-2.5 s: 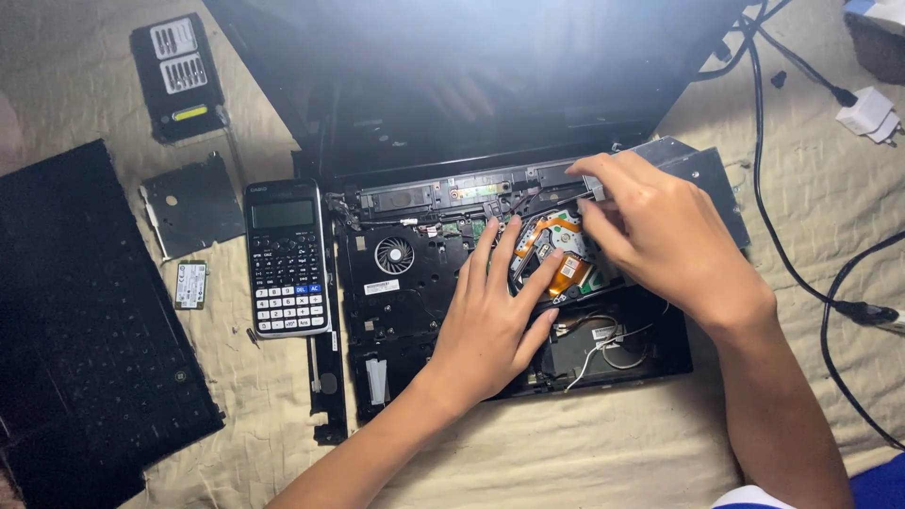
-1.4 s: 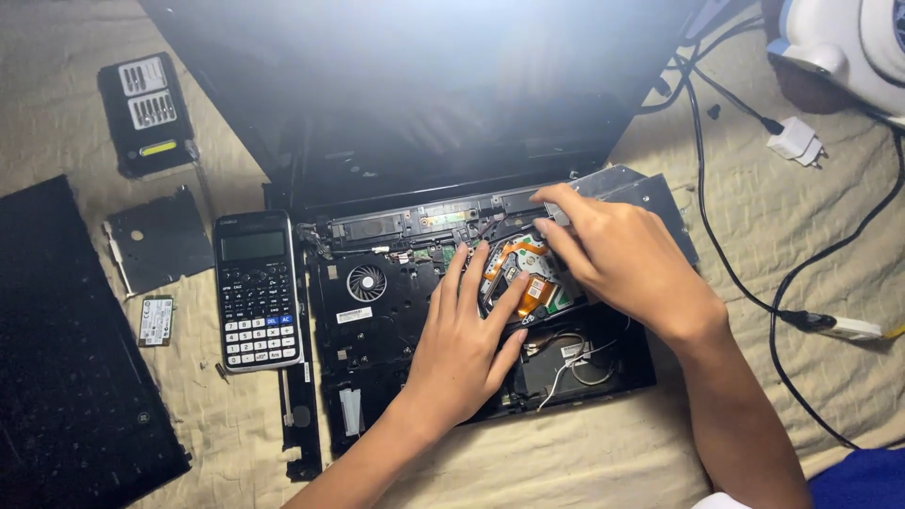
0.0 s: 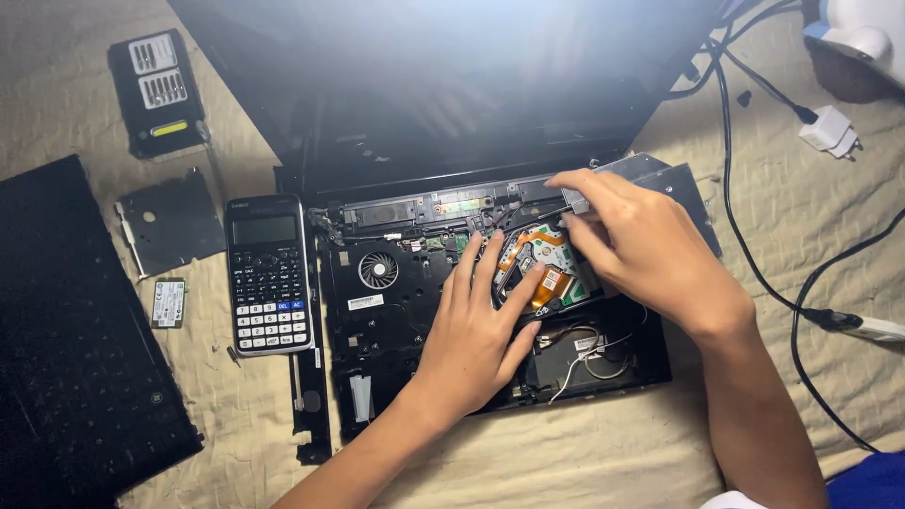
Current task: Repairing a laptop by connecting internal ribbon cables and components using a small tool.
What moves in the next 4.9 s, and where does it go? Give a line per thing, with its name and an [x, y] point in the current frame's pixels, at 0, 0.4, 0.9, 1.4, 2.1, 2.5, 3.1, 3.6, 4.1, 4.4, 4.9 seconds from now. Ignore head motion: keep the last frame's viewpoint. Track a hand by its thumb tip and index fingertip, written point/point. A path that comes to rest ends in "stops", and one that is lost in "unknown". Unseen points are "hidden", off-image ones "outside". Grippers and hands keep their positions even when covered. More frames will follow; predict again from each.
right hand: [569, 222]/[550, 183] [568, 224]/[548, 185] [564, 213]/[563, 192] [567, 223]/[549, 181] [564, 209]/[551, 180] [566, 215]/[558, 194] [563, 214]/[568, 212] [562, 217]/[555, 197] [577, 235]/[565, 209] [579, 237]/[575, 219] [569, 232]/[565, 218]

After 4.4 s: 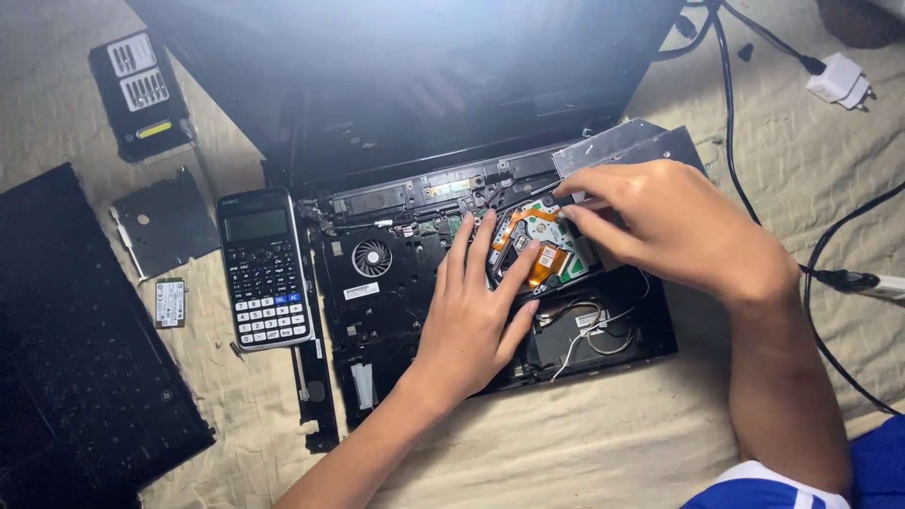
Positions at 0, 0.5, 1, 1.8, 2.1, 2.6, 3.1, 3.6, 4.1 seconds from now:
small silver screwdriver: [583, 206] [564, 199] [552, 197] [556, 199] [561, 204] [564, 204] [559, 199] [562, 203] [548, 198]
right hand: [573, 212]/[569, 194] [563, 208]/[558, 193] [557, 202]/[555, 198] [554, 205]/[550, 183] [556, 213]/[544, 185] [548, 212]/[546, 177] [558, 207]/[544, 180] [556, 207]/[546, 184] [547, 199]/[563, 199]

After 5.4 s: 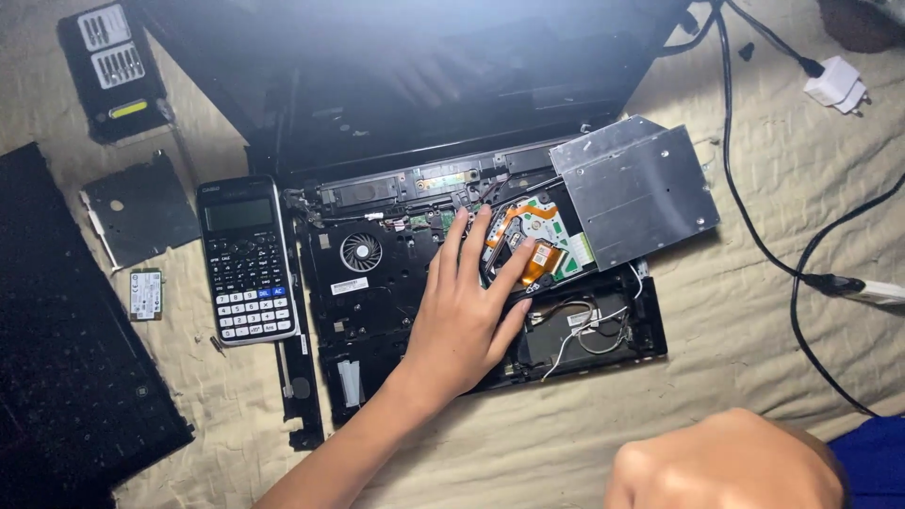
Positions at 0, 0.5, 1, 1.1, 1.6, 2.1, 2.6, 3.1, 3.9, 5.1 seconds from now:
small silver screwdriver: hidden hidden hidden hidden [587, 188] [565, 183] [554, 186] [547, 188] [548, 185] [556, 191]

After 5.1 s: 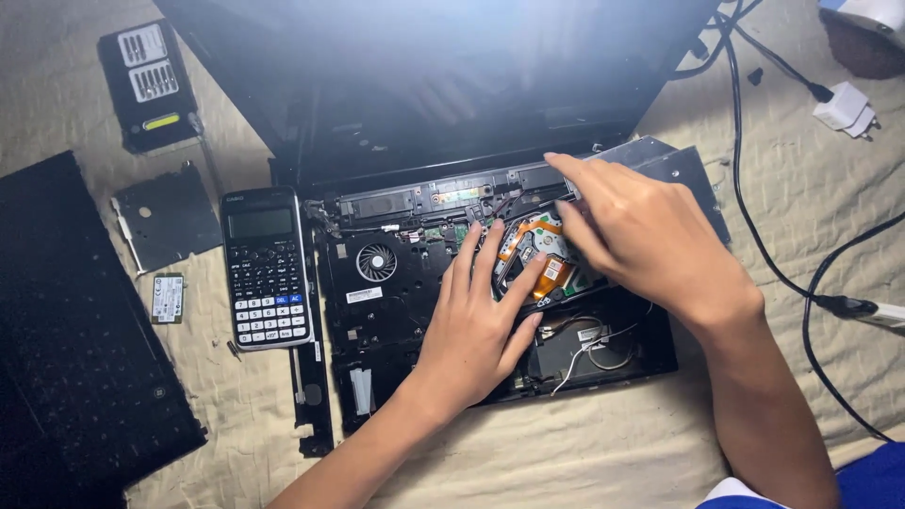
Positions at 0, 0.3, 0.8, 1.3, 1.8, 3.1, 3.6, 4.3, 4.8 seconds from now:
small silver screwdriver: [568, 206] [570, 204] [569, 201] [561, 207] [535, 220] [494, 227] stops
left hand: [538, 311]/[544, 255] [539, 311]/[545, 255] [540, 311]/[544, 255] [540, 309]/[526, 240] [540, 309]/[509, 242] [533, 310]/[503, 250] stops
right hand: [562, 207]/[554, 158] [567, 211]/[550, 164] [570, 210]/[552, 173] [553, 220]/[537, 168] [531, 227]/[515, 183] [497, 224]/[483, 204] [507, 229]/[481, 194] [499, 223]/[482, 189] [499, 226]/[482, 202]

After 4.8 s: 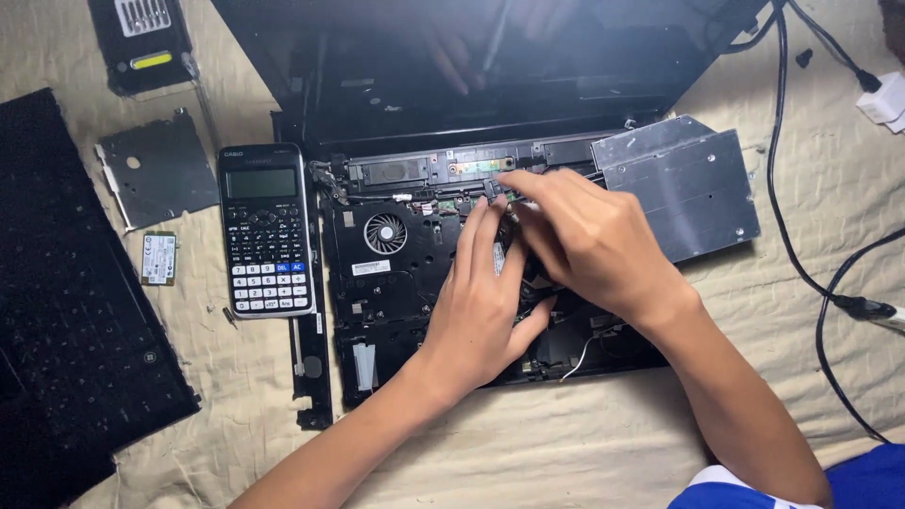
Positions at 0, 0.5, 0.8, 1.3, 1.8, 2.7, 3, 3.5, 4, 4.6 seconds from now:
small silver screwdriver: [522, 204] [518, 204] [531, 208] [542, 214] [527, 209] [530, 213] [514, 214] stops
right hand: [523, 204]/[507, 176] [524, 203]/[510, 182] [532, 204]/[508, 172] [538, 209]/[519, 170] [529, 208]/[516, 192] [531, 207]/[511, 183] stops

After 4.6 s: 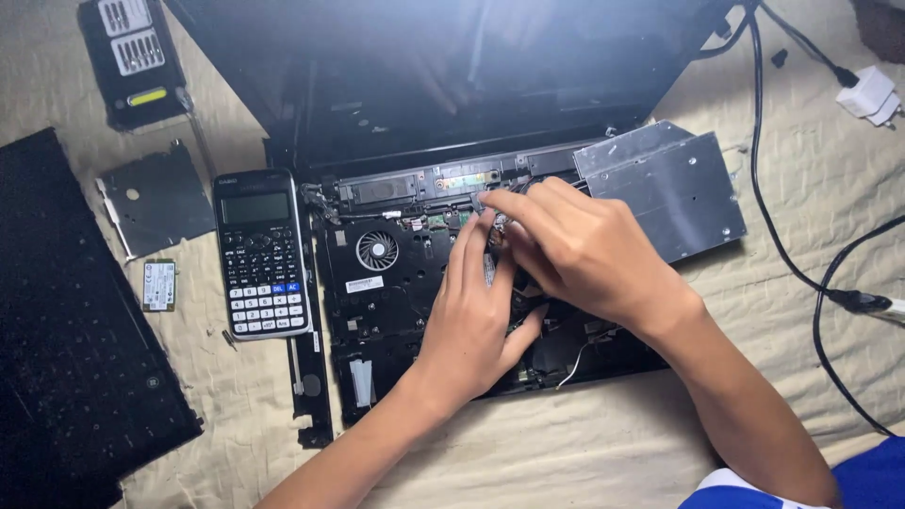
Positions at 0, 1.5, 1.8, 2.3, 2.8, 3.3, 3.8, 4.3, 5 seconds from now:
small silver screwdriver: [499, 225] [499, 227] [498, 228] [509, 221] [508, 217] [513, 215] [599, 194] [545, 219] [531, 213]
right hand: [512, 220]/[491, 197] [509, 217]/[489, 197] [513, 220]/[491, 203] [517, 214]/[504, 198] [524, 212]/[503, 194] [520, 218]/[508, 201] [570, 202]/[559, 175] [537, 227]/[528, 204] [524, 223]/[520, 200]

